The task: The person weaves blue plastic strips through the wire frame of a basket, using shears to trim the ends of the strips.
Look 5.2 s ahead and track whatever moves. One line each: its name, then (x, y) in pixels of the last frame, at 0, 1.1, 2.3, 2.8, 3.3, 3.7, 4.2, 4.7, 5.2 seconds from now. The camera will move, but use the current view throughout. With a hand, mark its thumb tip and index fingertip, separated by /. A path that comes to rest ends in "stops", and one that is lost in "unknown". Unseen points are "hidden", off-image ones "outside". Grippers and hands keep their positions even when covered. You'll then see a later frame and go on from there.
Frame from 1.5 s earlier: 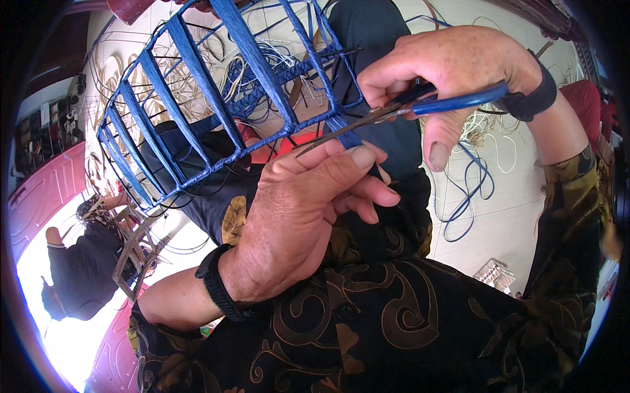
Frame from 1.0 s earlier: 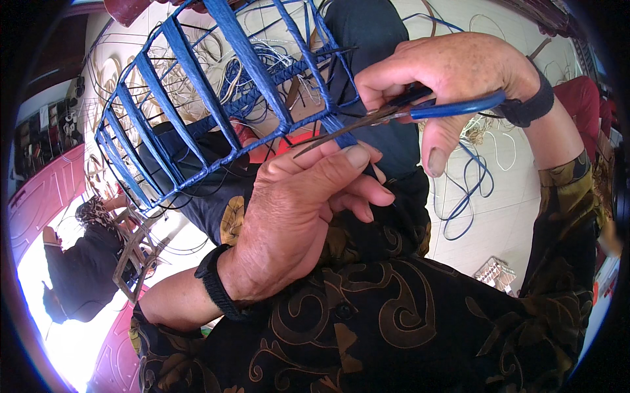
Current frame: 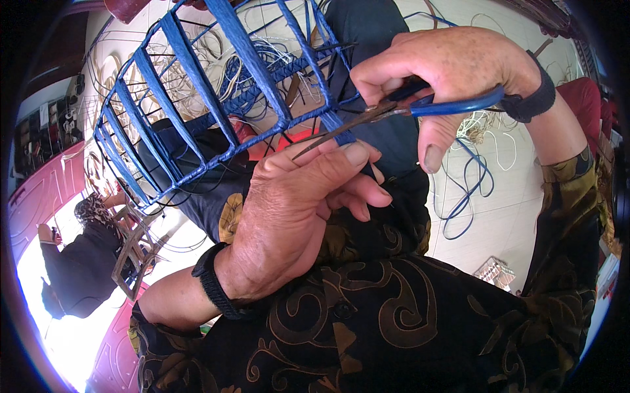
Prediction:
blue-handled shears: (394, 110) (397, 119) (391, 116) (390, 116) (387, 116) (385, 114) (436, 105) (459, 96) hidden
blue plastic strip: (345, 138) (344, 143) (343, 139) (343, 142) (343, 137) (341, 138) (344, 141) (342, 139) (353, 156)
left hand: (349, 143)/(376, 152) (348, 145)/(372, 158) (346, 147)/(370, 156) (346, 148)/(368, 166) (345, 140)/(369, 153) (344, 146)/(367, 153) (350, 155)/(368, 139) (344, 148)/(365, 141) (327, 135)/(352, 143)
right hand: (433, 191)/(396, 108) (426, 198)/(393, 115) (419, 192)/(394, 115) (419, 177)/(399, 111) (412, 205)/(393, 110) (413, 179)/(386, 104) (476, 180)/(435, 112) (447, 103)/(447, 104) (400, 131)/(408, 132)

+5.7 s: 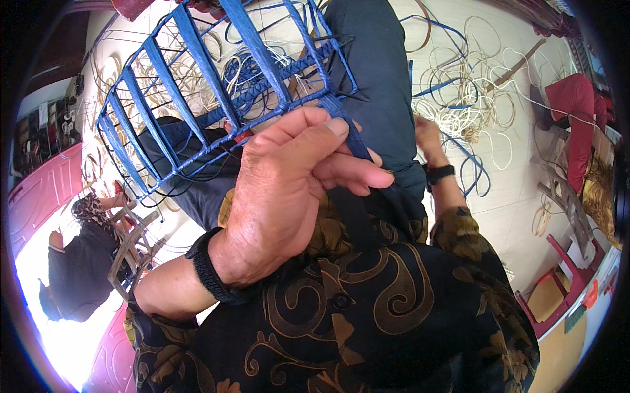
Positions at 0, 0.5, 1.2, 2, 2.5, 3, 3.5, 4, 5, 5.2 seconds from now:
blue plastic strip: (354, 141) (359, 141) (357, 140) (363, 145) (361, 141) (362, 140) (360, 144) (361, 143) (344, 133) (343, 133)
left hand: (328, 119)/(347, 134) (332, 119)/(353, 135) (328, 109)/(357, 125) (336, 122)/(360, 137) (349, 120)/(359, 135) (343, 118)/(358, 129) (338, 118)/(357, 133) (342, 122)/(360, 133) (331, 119)/(350, 105) (331, 116)/(351, 106)
right hand: (409, 123)/(407, 126) (355, 113)/(353, 109) (362, 118)/(364, 112) (456, 169)/(449, 160) (363, 109)/(360, 104) (358, 112)/(363, 106) (446, 209)/(455, 204) (377, 111)/(375, 108) (347, 108)/(351, 108) (350, 112)/(355, 107)

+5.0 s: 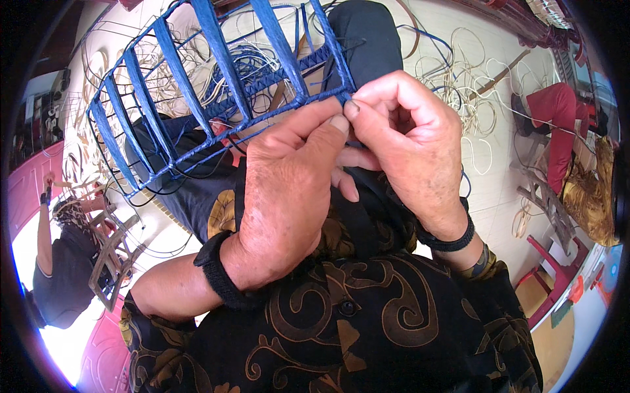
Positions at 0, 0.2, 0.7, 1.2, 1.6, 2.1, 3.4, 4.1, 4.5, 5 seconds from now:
wire basket frame with blue weaving: (222, 84) (224, 84) (225, 78) (224, 75) (233, 74) (228, 76) (227, 77) (225, 66) (231, 64) (237, 55)
blue plastic strip: (352, 133) (351, 133) (348, 128) (354, 127) (366, 137) (362, 137) (366, 140) (365, 141) (367, 143) (369, 148)
left hand: (342, 119)/(358, 107) (343, 116)/(359, 108) (339, 107)/(360, 122) (332, 102)/(355, 106) (336, 101)/(361, 118) (333, 101)/(358, 113) (339, 114)/(359, 120) (306, 107)/(323, 88) (329, 108)/(339, 104) (324, 108)/(329, 100)
right hand: (356, 109)/(360, 109) (357, 113)/(365, 109) (362, 132)/(360, 114) (370, 137)/(363, 110) (371, 92)/(368, 88) (338, 90)/(336, 102) (336, 98)/(342, 107) (332, 103)/(348, 118) (333, 101)/(342, 112) (342, 95)/(336, 110)

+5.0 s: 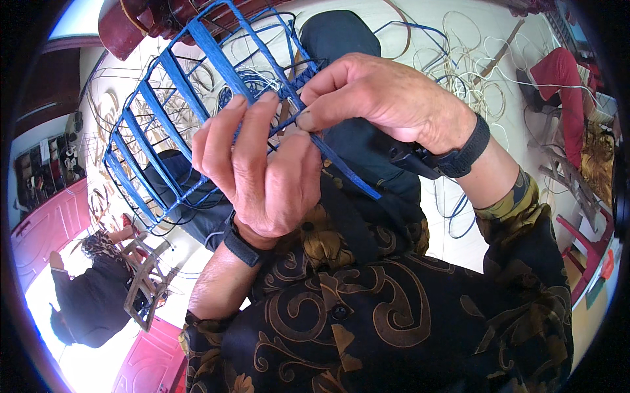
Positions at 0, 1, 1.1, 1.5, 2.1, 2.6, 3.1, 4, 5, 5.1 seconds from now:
wire basket frame with blue weaving: (209, 108) (210, 97) (211, 97) (208, 97) (198, 110) (197, 110) (196, 96) (203, 85) stops
blue plastic strip: (343, 167) (306, 152) (305, 148) (295, 92) (368, 118) (369, 131) (360, 94) (290, 71) (325, 66) (325, 70)
left hand: (298, 135)/(296, 130) (295, 123)/(287, 117) (295, 122)/(287, 116) (282, 116)/(273, 120) (262, 130)/(260, 105) (281, 127)/(282, 111) (289, 116)/(287, 101) (289, 108)/(285, 102) (287, 112)/(287, 104) (286, 115)/(286, 105)
right hand: (305, 123)/(308, 136) (313, 106)/(299, 128) (314, 107)/(299, 127) (305, 121)/(305, 86) (313, 126)/(313, 110) (320, 122)/(321, 110) (320, 104)/(314, 90) (297, 86)/(299, 68) (303, 89)/(306, 85) (301, 86)/(311, 87)

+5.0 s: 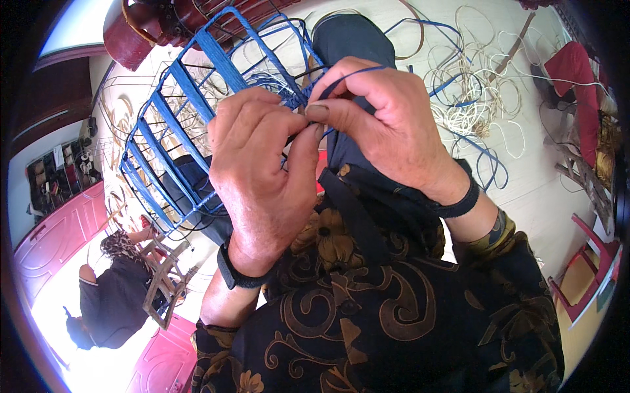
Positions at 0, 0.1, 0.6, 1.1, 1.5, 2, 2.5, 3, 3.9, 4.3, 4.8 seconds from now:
wire basket frame with blue weaving: (219, 106) (219, 107) (217, 112) (215, 113) (212, 115) (213, 113) (208, 116) (211, 110) (212, 115) (215, 110) (220, 107)
blue plastic strip: (340, 81) (339, 85) (342, 82) (338, 65) (321, 65) (319, 64) (305, 79) (260, 103) (297, 109) (310, 114) (313, 119)
right hand: (318, 105)/(321, 100) (316, 103)/(326, 102) (320, 101)/(327, 106) (321, 108)/(332, 112) (316, 104)/(318, 118) (317, 102)/(320, 116) (313, 106)/(322, 93) (298, 92)/(296, 83) (304, 68)/(310, 61) (325, 115)/(311, 96) (328, 111)/(306, 98)

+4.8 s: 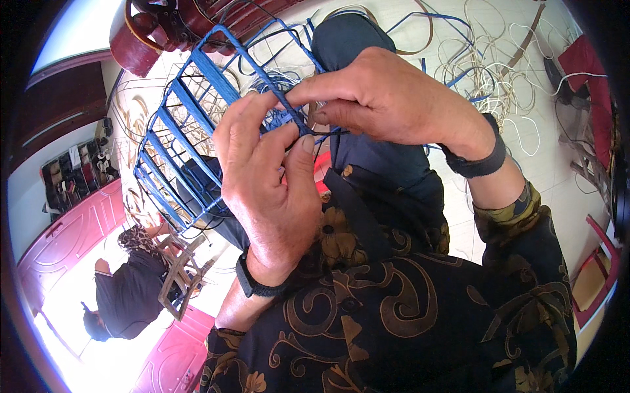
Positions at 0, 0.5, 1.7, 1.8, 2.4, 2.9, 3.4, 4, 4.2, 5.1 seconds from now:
wire basket frame with blue weaving: (217, 120) (217, 119) (213, 133) (212, 136) (210, 133) (208, 138) (204, 140) (206, 132) (207, 133) (209, 124)
blue plastic strip: (305, 126) (314, 120) (325, 128) (326, 126) (319, 124) (315, 146) (284, 151) (293, 128) (291, 126) (317, 85)
left hand: (298, 145)/(292, 134) (298, 144)/(290, 137) (292, 150)/(284, 138) (289, 152)/(283, 142) (298, 137)/(295, 127) (293, 146)/(289, 133) (295, 132)/(284, 130) (279, 127)/(272, 134) (286, 132)/(278, 136) (276, 132)/(276, 116)
right hand: (320, 118)/(299, 106) (320, 119)/(333, 113) (340, 134)/(356, 132) (337, 132)/(357, 131) (333, 130)/(353, 130) (334, 164)/(349, 160) (301, 153)/(308, 139) (316, 133)/(310, 119) (310, 133)/(302, 114) (296, 104)/(297, 110)

